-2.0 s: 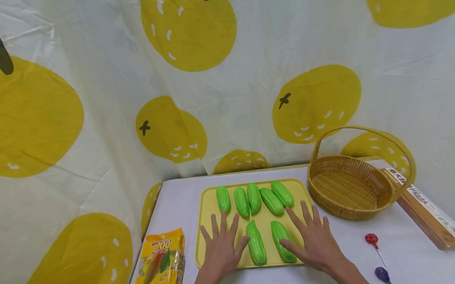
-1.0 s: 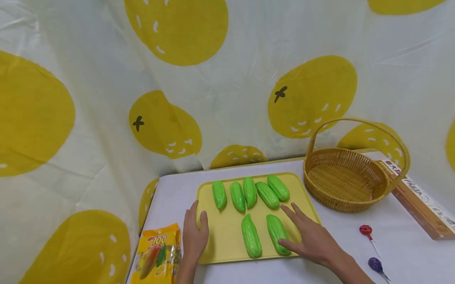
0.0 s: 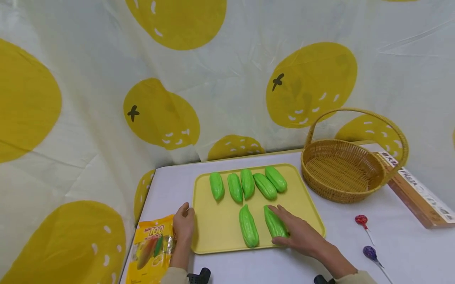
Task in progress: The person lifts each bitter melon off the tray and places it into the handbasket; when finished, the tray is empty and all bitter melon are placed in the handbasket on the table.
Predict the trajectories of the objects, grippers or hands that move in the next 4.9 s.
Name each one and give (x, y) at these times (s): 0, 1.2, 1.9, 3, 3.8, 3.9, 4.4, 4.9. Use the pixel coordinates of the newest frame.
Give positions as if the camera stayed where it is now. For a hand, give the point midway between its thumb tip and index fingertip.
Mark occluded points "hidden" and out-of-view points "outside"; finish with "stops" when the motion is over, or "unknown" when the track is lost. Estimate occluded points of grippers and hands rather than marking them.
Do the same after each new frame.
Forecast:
green bitter melon: (275, 224) (272, 222) (273, 222) (288, 194) (311, 177) (313, 176) (325, 172) (333, 170)
right hand: (276, 224) (272, 225) (272, 225) (287, 199) (315, 179) (317, 178) (330, 172) (338, 169)

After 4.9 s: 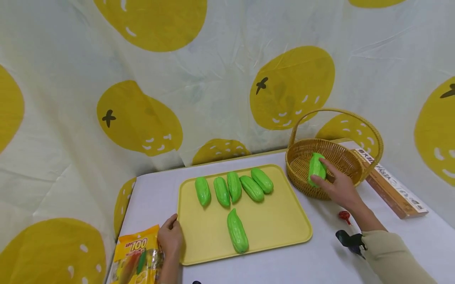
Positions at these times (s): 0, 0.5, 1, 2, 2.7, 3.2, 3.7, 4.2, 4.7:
green bitter melon: (317, 170) (322, 168) (326, 167) (328, 169) (331, 173) (330, 173) (328, 172) (324, 172) (324, 173)
right hand: (322, 168) (327, 164) (331, 163) (333, 163) (335, 166) (335, 167) (330, 166) (327, 168) (326, 168)

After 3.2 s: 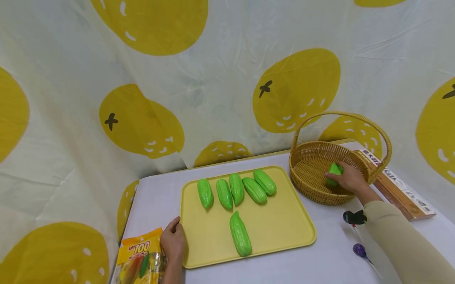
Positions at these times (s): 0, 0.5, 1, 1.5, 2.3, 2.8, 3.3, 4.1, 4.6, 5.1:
right hand: (339, 168) (334, 167) (330, 169) (330, 170) (330, 170) (320, 154) (266, 201) (240, 229) (237, 237) (237, 240)

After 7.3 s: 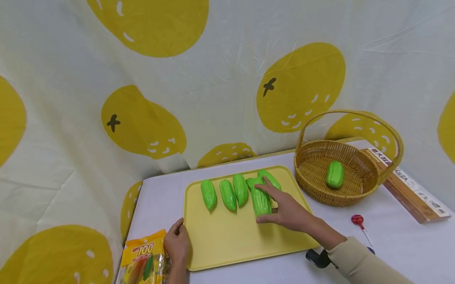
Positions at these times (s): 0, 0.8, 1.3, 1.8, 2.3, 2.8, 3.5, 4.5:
green bitter melon: (335, 174) (335, 174) (335, 174) (335, 174) (335, 174) (335, 174) (348, 161) (356, 172)
green bitter melon: (261, 199) (293, 173) (303, 161) (315, 162) (318, 168) (322, 169) (330, 171) (330, 173)
right hand: (260, 204) (292, 177) (305, 163) (315, 162) (318, 166) (322, 167) (331, 167) (330, 171)

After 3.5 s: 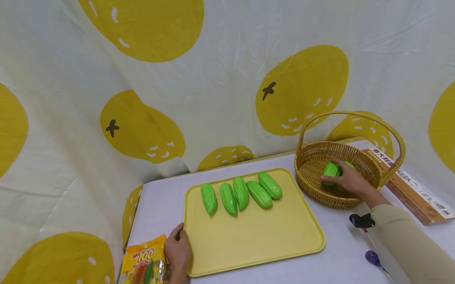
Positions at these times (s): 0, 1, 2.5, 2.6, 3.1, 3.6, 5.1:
green bitter melon: (348, 166) (358, 176) stops
right hand: (332, 169) (332, 173) (317, 166) (312, 166) (288, 177) (278, 183) (274, 187)

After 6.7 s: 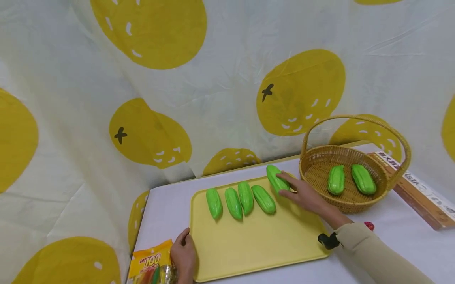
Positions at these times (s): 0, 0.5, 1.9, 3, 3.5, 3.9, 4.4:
green bitter melon: (277, 180) (284, 172) (314, 168) (319, 174) (327, 175) stops
right hand: (283, 184) (291, 177) (321, 168) (324, 171) (332, 171) stops

